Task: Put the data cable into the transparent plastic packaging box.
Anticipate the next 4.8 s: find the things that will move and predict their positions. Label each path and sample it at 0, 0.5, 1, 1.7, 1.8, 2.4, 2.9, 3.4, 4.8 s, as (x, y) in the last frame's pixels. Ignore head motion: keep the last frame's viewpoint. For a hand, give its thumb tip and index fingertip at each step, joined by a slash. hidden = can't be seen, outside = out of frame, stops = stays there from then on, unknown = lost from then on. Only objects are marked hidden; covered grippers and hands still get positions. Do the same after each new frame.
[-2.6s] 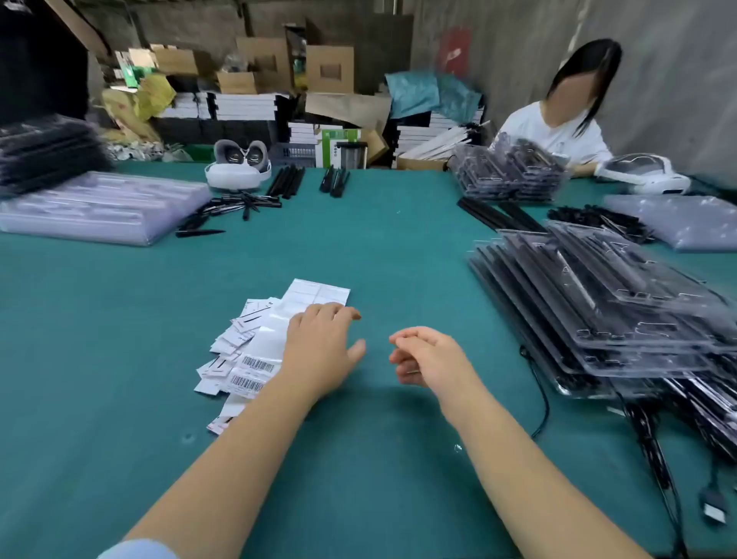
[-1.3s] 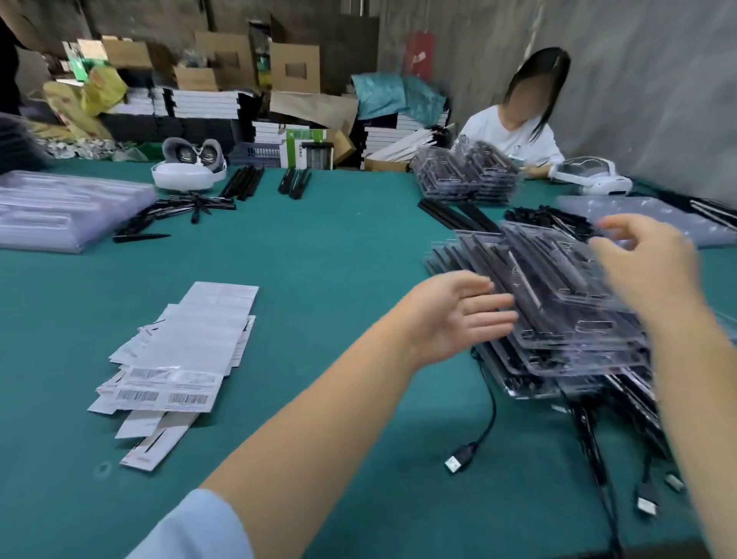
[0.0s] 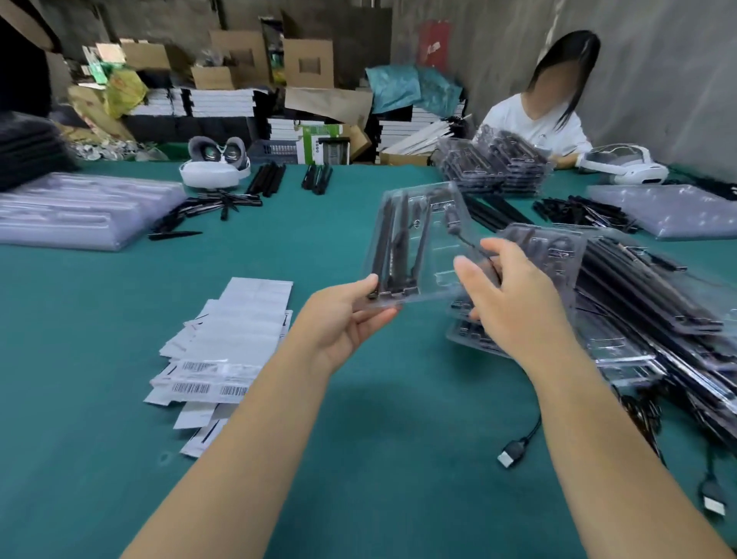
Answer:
clear plastic packaging box with black parts: (417, 244) (375, 286) (334, 301) stops
black USB data cable: (474, 248) (462, 413) (402, 406) (387, 404) (386, 404) (385, 413) (371, 394) (350, 334) (353, 345)
left hand: (379, 279)/(387, 286) (334, 318)/(341, 327) (307, 337)/(308, 334) (358, 357)/(355, 325) (356, 352)/(355, 324) (361, 356)/(359, 327) (360, 354)/(354, 323) (362, 331)/(360, 341) (346, 321)/(358, 300)
right hand: (458, 260)/(468, 241) (434, 356)/(423, 354) (404, 372)/(399, 349) (397, 378)/(387, 357) (396, 376)/(388, 362) (380, 417)/(401, 380) (407, 359)/(404, 370) (396, 303)/(385, 304) (361, 332)/(353, 302)

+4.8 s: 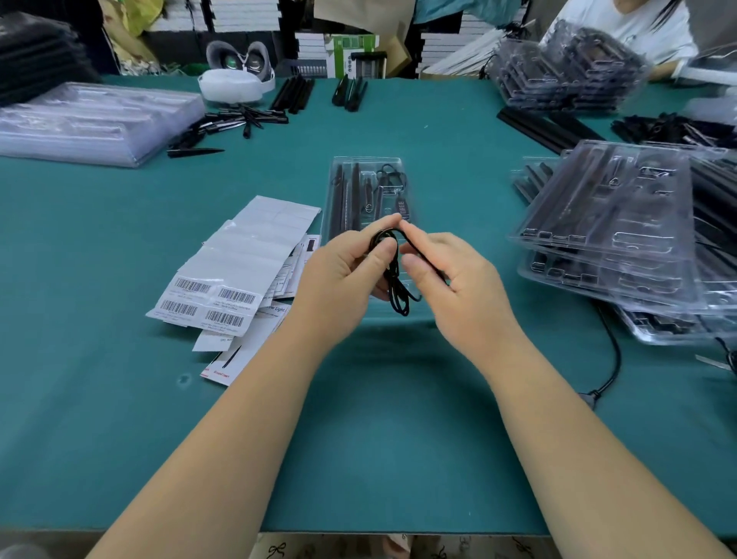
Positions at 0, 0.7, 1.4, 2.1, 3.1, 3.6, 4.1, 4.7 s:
black USB data cable: (395, 271) (395, 254) (447, 264) (453, 294) (462, 245) (421, 276) (424, 271) (408, 269)
left hand: (386, 242)/(404, 214) (383, 232)/(405, 219) (447, 311)/(427, 303) (429, 318)/(434, 310) (401, 251)/(384, 257) (406, 265)/(389, 271) (410, 268)/(390, 275) (398, 288)/(384, 270)
right hand: (405, 255)/(396, 218) (380, 270)/(379, 245) (437, 257)/(437, 258) (440, 293)/(449, 303) (454, 231)/(453, 237) (411, 256)/(419, 258) (411, 254)/(422, 260) (407, 252)/(406, 262)

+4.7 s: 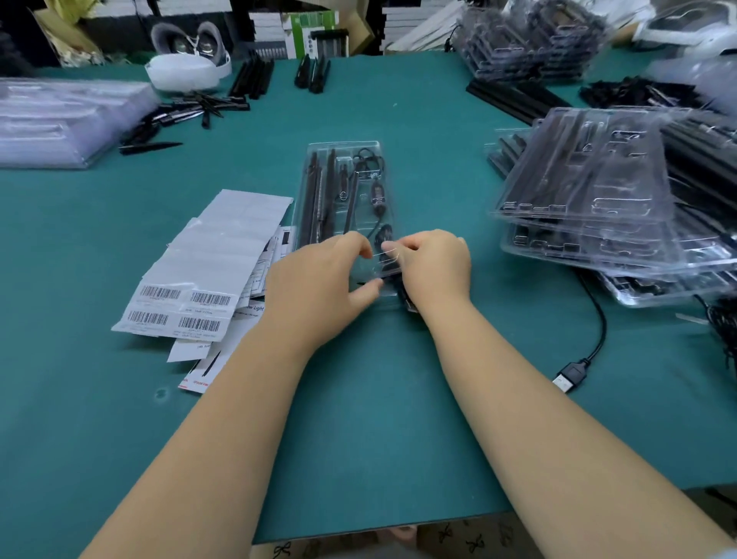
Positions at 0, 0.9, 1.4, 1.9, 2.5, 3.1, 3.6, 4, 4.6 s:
black USB data cable: (389, 254) (379, 241) (379, 244) (380, 242) (386, 236) (412, 251) (398, 244) (390, 242) (388, 257)
left hand: (381, 275)/(364, 257) (361, 271)/(350, 239) (347, 288)/(336, 246) (347, 284)/(352, 236) (358, 281)/(358, 233) (359, 277)/(369, 234) (380, 279)/(376, 226) (397, 274)/(386, 229) (399, 277)/(382, 236)
right hand: (387, 236)/(387, 247) (368, 262)/(381, 268) (367, 266)/(378, 255) (354, 282)/(370, 275) (389, 262)/(392, 277) (440, 269)/(434, 248) (422, 252)/(422, 258) (407, 249)/(406, 248) (397, 282)/(391, 253)

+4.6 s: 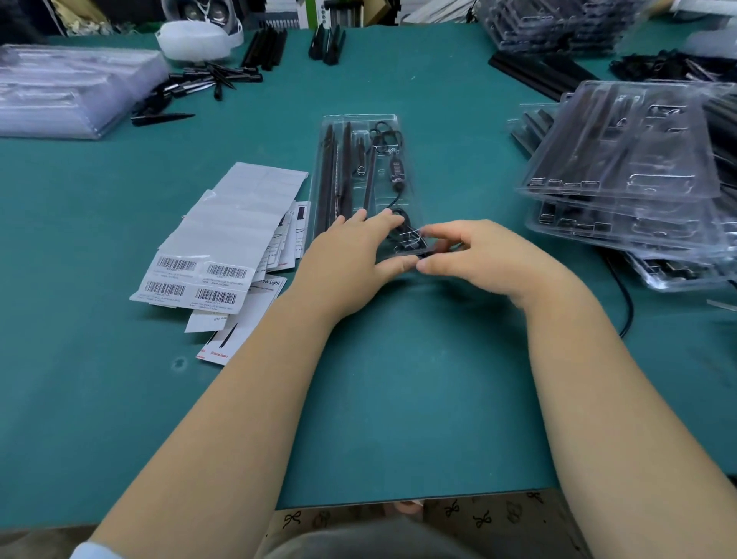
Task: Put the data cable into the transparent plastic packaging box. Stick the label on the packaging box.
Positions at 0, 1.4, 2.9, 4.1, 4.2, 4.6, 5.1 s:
black USB data cable: (407, 234) (391, 229) (396, 225) stops
white barcode sticker sheet: (225, 235) (225, 235) (225, 235) (244, 232) (243, 232) (278, 231) (278, 231)
left hand: (418, 255)/(401, 213) (399, 256)/(398, 209) (393, 244)/(389, 206) (242, 233)/(183, 225) (239, 243)/(182, 226) (196, 227)/(183, 245) (177, 206)/(185, 200)
right hand: (416, 260)/(409, 230) (402, 241)/(411, 237) (427, 237)/(409, 216) (438, 243)/(426, 237) (437, 241)/(428, 234) (434, 243)/(427, 237) (437, 238)/(428, 233)

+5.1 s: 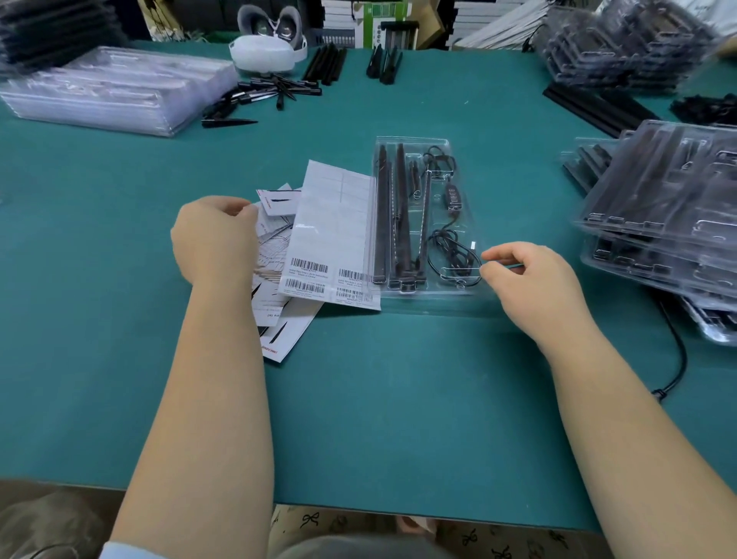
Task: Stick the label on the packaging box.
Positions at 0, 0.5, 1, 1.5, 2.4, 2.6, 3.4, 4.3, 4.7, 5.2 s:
clear plastic packaging box with black parts: (421, 218) (422, 217) (427, 211) (427, 215) (430, 215) (433, 216) (432, 215) (434, 211) (437, 213) (428, 212)
small white label card: hidden hidden (427, 240) (509, 237) (512, 281) (517, 268) (476, 260) (497, 273) (460, 243) (459, 254)
left hand: (245, 206)/(251, 202) (217, 169)/(219, 188) (393, 214)/(387, 195) (477, 302)/(464, 242) (484, 282)/(466, 269) (472, 255)/(452, 273) (470, 251)/(453, 272) (469, 254)/(453, 276) (471, 258)/(452, 278) (447, 273)/(454, 231)
right hand: (486, 263)/(477, 256) (487, 257)/(478, 253) (465, 241)/(476, 201) (528, 234)/(527, 222) (502, 275)/(504, 296) (511, 260)/(497, 259) (480, 254)/(475, 256) (498, 272)/(499, 262) (471, 260)/(480, 287) (459, 270)/(462, 250)

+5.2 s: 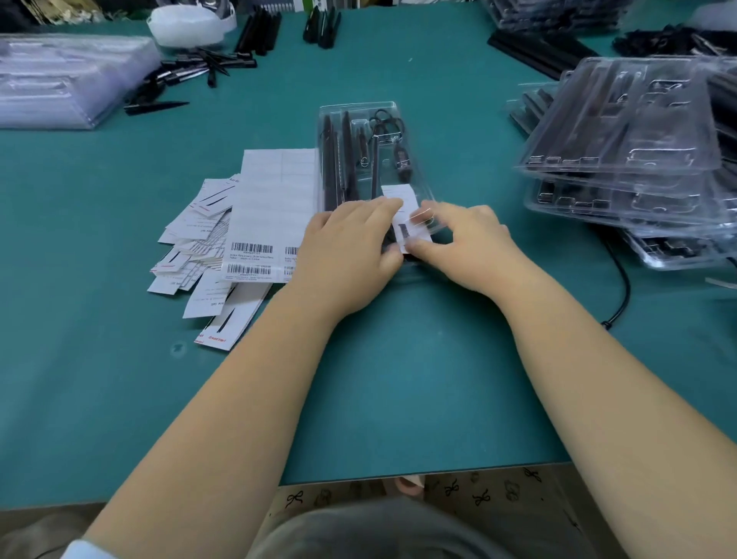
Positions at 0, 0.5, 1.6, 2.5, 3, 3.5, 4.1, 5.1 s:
left hand: (395, 237)/(397, 192) (413, 236)/(404, 197) (428, 237)/(414, 205) (417, 255)/(416, 209) (411, 235)/(420, 209) (413, 239)/(420, 212) (418, 245)/(424, 207) (424, 261)/(423, 209)
right hand: (407, 232)/(409, 212) (416, 222)/(413, 207) (433, 236)/(429, 218) (443, 229)/(455, 248) (435, 250)/(440, 247) (420, 234)/(444, 221) (426, 233)/(447, 232) (427, 238)/(453, 241)

